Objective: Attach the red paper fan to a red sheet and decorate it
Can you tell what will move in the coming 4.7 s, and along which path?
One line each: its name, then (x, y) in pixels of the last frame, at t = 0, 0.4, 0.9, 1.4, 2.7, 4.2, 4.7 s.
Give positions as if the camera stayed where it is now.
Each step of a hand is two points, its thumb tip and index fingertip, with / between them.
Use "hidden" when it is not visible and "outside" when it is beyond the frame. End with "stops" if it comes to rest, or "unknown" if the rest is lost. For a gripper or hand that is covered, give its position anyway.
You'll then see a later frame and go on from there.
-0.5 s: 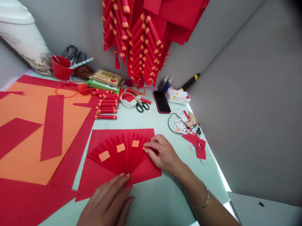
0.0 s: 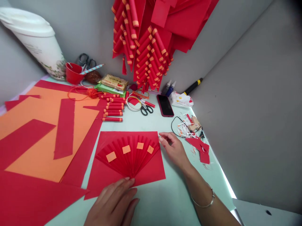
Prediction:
red paper tube with orange ends: (113, 119) (113, 119) (113, 119) (113, 130) (91, 185) (113, 184) (116, 186)
thin roll of tape: (134, 103) (134, 103) (134, 103) (134, 103) (134, 103) (139, 115) (140, 122)
left hand: (133, 200)/(137, 192) (130, 207)/(134, 197) (129, 211)/(132, 200) (102, 197)/(105, 181) (77, 180)/(86, 170) (106, 172)/(110, 166) (113, 173)/(117, 167)
right hand: (160, 138)/(158, 135) (145, 136)/(144, 132) (126, 127)/(126, 123) (117, 136)/(116, 132) (117, 157)/(118, 150) (148, 119)/(148, 121) (142, 132)/(141, 127)

